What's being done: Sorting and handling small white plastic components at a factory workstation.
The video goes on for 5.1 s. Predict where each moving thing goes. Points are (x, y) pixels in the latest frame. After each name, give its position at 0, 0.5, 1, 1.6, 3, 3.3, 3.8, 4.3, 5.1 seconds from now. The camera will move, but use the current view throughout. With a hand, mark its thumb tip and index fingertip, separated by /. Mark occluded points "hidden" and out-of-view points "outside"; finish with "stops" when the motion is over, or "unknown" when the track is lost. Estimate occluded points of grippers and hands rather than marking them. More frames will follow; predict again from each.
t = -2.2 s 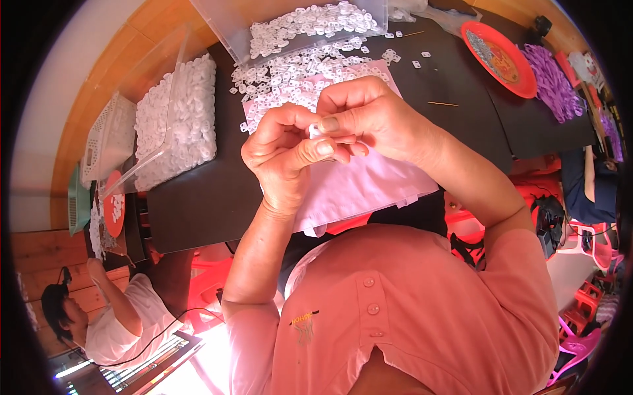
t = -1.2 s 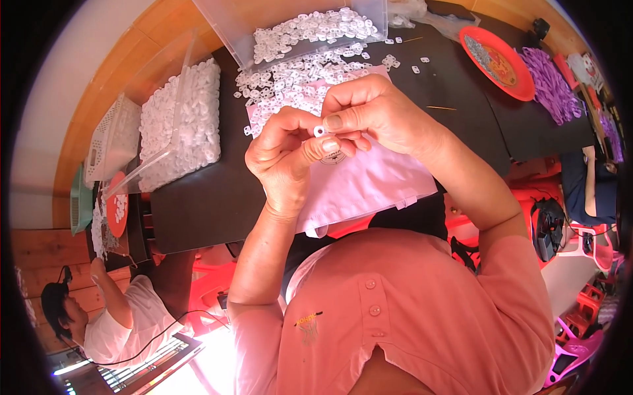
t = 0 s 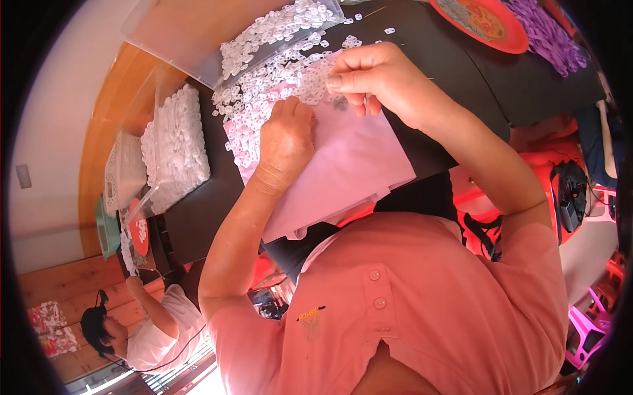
left hand: (312, 123)/(310, 119) (291, 107)/(291, 100) (287, 116)/(279, 103) (276, 108)/(289, 111) (324, 120)/(322, 116) (310, 114)/(311, 109) (286, 137)/(286, 131) (316, 127)/(314, 123) (308, 115)/(307, 115)
right hand: (331, 83)/(337, 92) (300, 100)/(309, 102) (293, 103)/(302, 106) (287, 99)/(290, 103) (302, 67)/(305, 66) (307, 64)/(310, 60) (304, 69)/(307, 67) (304, 72)/(306, 71) (308, 67)/(310, 64)

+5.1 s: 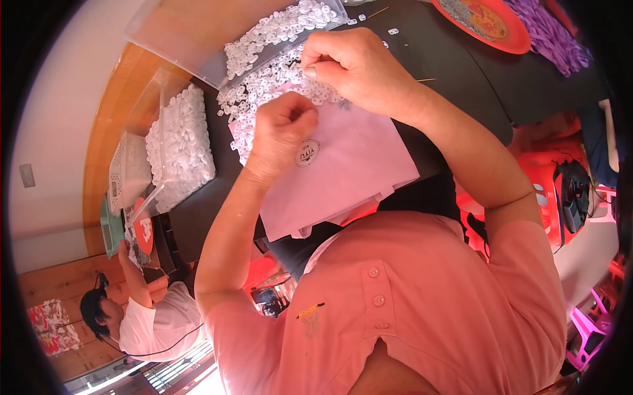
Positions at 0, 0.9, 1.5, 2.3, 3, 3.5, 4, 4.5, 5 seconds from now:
small white plastic piece: hidden hidden hidden hidden hidden (292, 90) (279, 95) (286, 98) (283, 100)
left hand: (312, 115)/(312, 115) (311, 106)/(300, 106) (319, 108)/(315, 100) (322, 108)/(320, 102) (316, 94)/(317, 93) (287, 95)/(295, 93) (278, 103)/(283, 97) (283, 105)/(287, 101) (280, 107)/(279, 102)
right hand: (312, 68)/(314, 65) (307, 68)/(309, 69) (311, 79)/(312, 76) (310, 74)/(314, 73) (314, 70)/(315, 69) (294, 84)/(298, 86) (285, 94)/(286, 92) (292, 94)/(292, 94) (296, 95)/(293, 93)

